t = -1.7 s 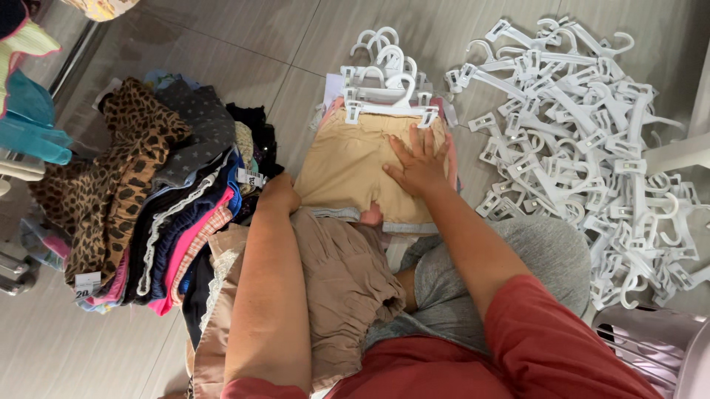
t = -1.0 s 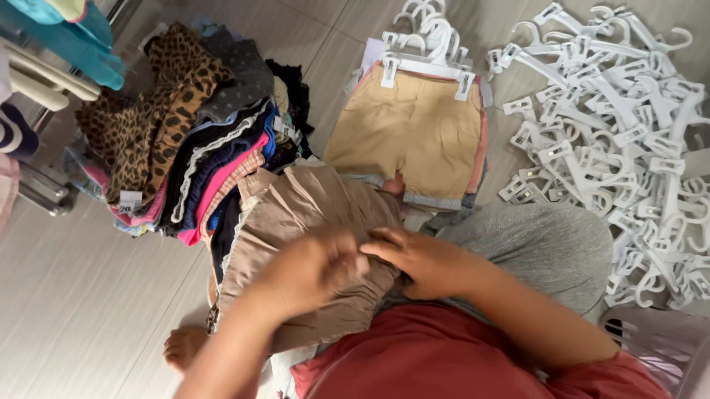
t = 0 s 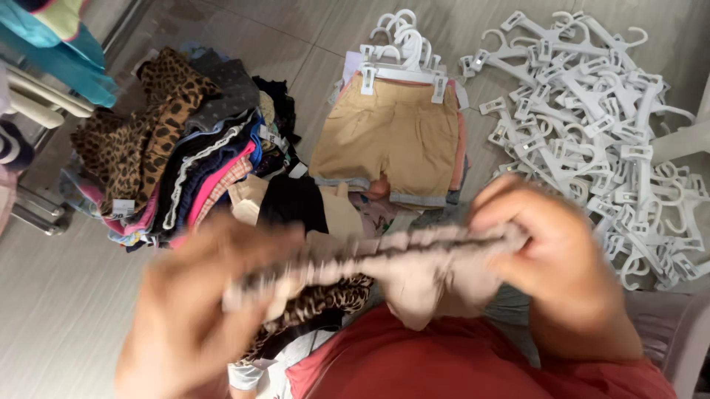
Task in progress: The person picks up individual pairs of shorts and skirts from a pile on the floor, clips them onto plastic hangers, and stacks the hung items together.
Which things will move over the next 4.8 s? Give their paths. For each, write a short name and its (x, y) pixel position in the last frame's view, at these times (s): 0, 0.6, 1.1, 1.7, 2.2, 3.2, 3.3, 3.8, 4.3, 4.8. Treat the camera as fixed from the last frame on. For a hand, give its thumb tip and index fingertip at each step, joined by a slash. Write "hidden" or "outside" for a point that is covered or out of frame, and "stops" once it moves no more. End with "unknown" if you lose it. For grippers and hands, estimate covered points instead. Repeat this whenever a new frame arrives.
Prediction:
brown pleated skirt with lace hem: (388, 264) (443, 132) (409, 179) (405, 177) (406, 176) (396, 188) (397, 191) (391, 172) (393, 172) (406, 196)
white plastic clip hanger: hidden hidden hidden (647, 118) (591, 92) (441, 153) (441, 155) (395, 91) (405, 107) (361, 122)
left hand: (296, 290)/(305, 247) (363, 105)/(366, 110) (381, 130)/(382, 126) (380, 145)/(380, 138) (385, 145)/(384, 139) (383, 154)/(383, 148) (377, 151)/(377, 146) (312, 117)/(312, 119) (313, 122)/(308, 119) (418, 154)/(423, 125)
right hand: (468, 259)/(477, 235) (529, 112)/(532, 107) (471, 153)/(476, 141) (658, 130)/(679, 121) (596, 102)/(597, 92) (515, 96)/(499, 99) (472, 114)/(442, 113) (451, 170)/(457, 151) (454, 149)/(466, 143) (411, 166)/(419, 172)

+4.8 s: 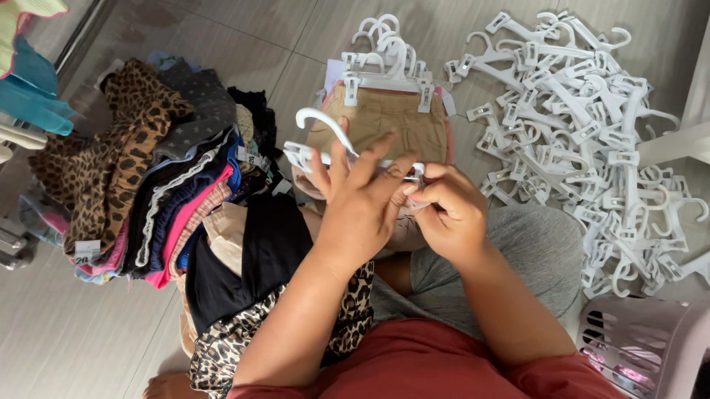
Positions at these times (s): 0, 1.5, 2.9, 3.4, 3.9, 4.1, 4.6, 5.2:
brown pleated skirt with lace hem: (399, 227) (432, 249) (372, 144) (376, 138) stops
leopard-print skirt with black leggings: (272, 294) (272, 294) (272, 294) (272, 294) (312, 292) (383, 262) (436, 277) (397, 204)
white plastic clip hanger: (349, 158) (477, 192) (388, 89) stops
left hand: (412, 188)/(416, 156) (310, 247)/(325, 232) (304, 146)/(294, 118) (304, 350)/(283, 328) (274, 328)/(275, 277) (343, 292)/(325, 247) (315, 280)/(352, 274) (357, 182)/(356, 171)
right hand: (404, 196)/(413, 202) (544, 214)/(540, 204) (371, 189)/(372, 155) (350, 331)/(327, 299) (372, 277)/(363, 264) (401, 254)/(413, 201) (530, 252)/(536, 227) (449, 188)/(448, 180)

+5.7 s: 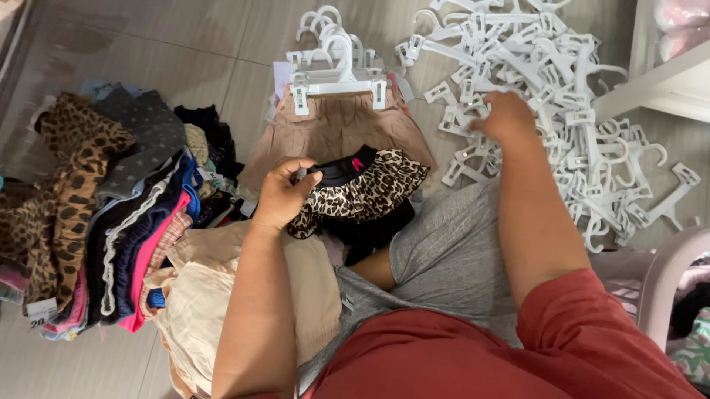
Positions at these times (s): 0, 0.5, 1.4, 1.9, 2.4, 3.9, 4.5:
leopard-print skirt with black leggings: (361, 191) (362, 188) (362, 205) (365, 204) (364, 212) (351, 198) (354, 202)
white plastic clip hanger: hidden (583, 119) (392, 146) (371, 155) (399, 166) (325, 155) (310, 172)
left hand: (322, 178)/(318, 169) (320, 172)/(323, 167) (359, 184)/(351, 189) (357, 196)/(343, 171) (342, 195)/(330, 175) (314, 159)/(293, 139) (327, 172)/(324, 177)
right hand: (467, 123)/(477, 106) (539, 97)/(524, 78) (355, 171)/(358, 172) (354, 170)/(353, 160) (395, 139)/(365, 160) (370, 167)/(383, 161) (366, 179)/(370, 172)

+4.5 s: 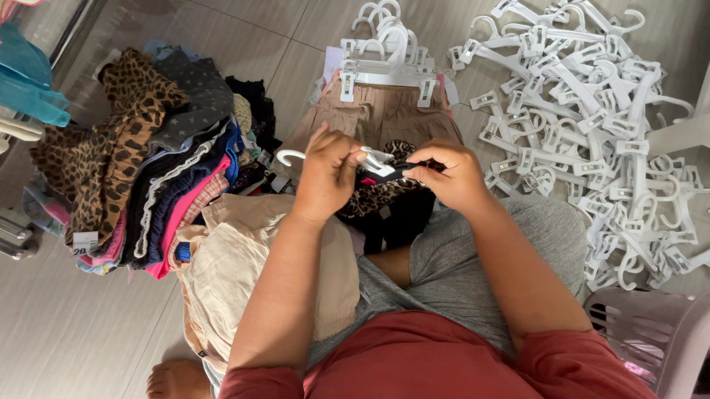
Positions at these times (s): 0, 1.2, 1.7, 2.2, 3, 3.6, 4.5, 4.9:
leopard-print skirt with black leggings: (388, 194) (395, 159) (363, 100) (380, 113) stops
cream shorts: (264, 275) (264, 275) (264, 275) (264, 275) (274, 260) (270, 255) (414, 164) (390, 180)
white plastic clip hanger: (349, 158) (416, 101) (390, 72) stops
left hand: (369, 159)/(365, 163) (323, 189)/(322, 179) (352, 171)/(326, 152) (341, 186)/(330, 175) (330, 333)/(307, 301) (285, 297)/(281, 287) (341, 155)/(334, 145) (346, 180)/(340, 169)
right hand: (405, 174)/(410, 167) (478, 123)/(490, 103) (368, 120)/(377, 81) (374, 164)/(383, 123) (518, 167)/(528, 144) (507, 165)/(526, 140) (488, 139)/(500, 144) (438, 183)/(446, 172)

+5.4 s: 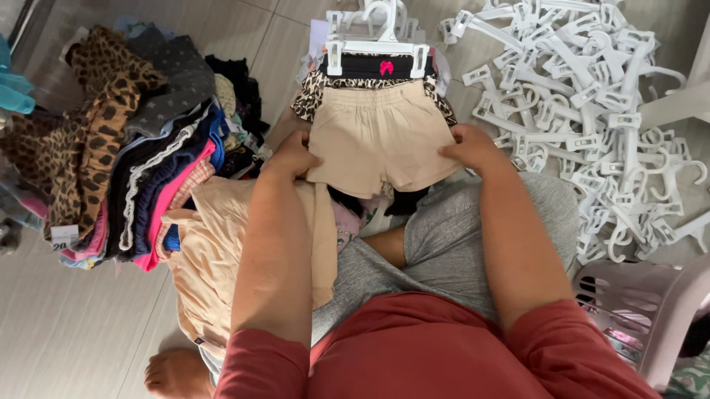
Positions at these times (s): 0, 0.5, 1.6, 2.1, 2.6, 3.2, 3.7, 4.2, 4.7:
cream shorts: (379, 139) (383, 146) (388, 145) (390, 143) (391, 145) (399, 159) (393, 146) (390, 136) (385, 137)
white plastic clip hanger: hidden hidden (590, 69) (517, 55) (469, 98) (438, 91) (410, 77) (390, 58) (369, 86)
left hand: (328, 164)/(315, 143) (346, 124)/(327, 116) (355, 127)/(347, 121) (356, 125)/(359, 101) (363, 123)/(365, 116) (388, 131)/(388, 135) (347, 109)/(349, 110) (316, 93)/(317, 93) (353, 108)/(334, 66)
right hand: (436, 152)/(442, 145) (507, 121)/(505, 111) (577, 77)/(579, 80) (499, 80)/(510, 70) (434, 105)/(436, 96) (392, 128)/(393, 128) (435, 130)/(444, 98) (435, 108)/(451, 102) (409, 126)/(421, 131)

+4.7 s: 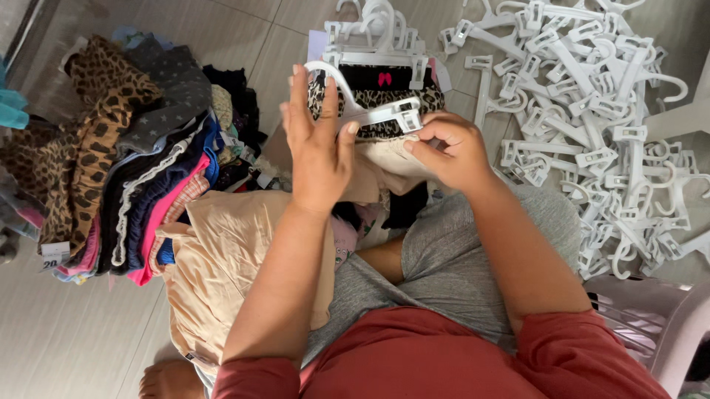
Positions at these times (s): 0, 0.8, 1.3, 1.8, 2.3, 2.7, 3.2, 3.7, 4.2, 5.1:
cream shorts: (383, 164) (355, 176) (365, 188) (383, 164) (364, 143) (362, 132) stops
peach shorts: (238, 268) (238, 268) (238, 268) (238, 268) (238, 268) (238, 268) (238, 268) (238, 268) (249, 269) (409, 229)
white plastic clip hanger: (366, 115) (331, 140) (333, 164) (402, 127) (376, 88) (380, 71) stops
left hand: (351, 132)/(332, 91) (343, 142)/(338, 152) (378, 162)/(376, 160) (333, 179)/(332, 168) (322, 154)/(314, 136) (324, 145)/(295, 126) (311, 165)/(296, 158) (300, 313)/(280, 292) (280, 346)/(276, 305) (333, 185)/(337, 168)
right hand: (408, 148)/(421, 153) (395, 156)/(393, 152) (380, 172)/(391, 153) (470, 138)/(477, 127) (414, 105)/(426, 93) (413, 97)/(421, 74) (354, 122)/(351, 77) (415, 178)/(415, 153) (306, 319)/(302, 310) (508, 177)/(508, 152)

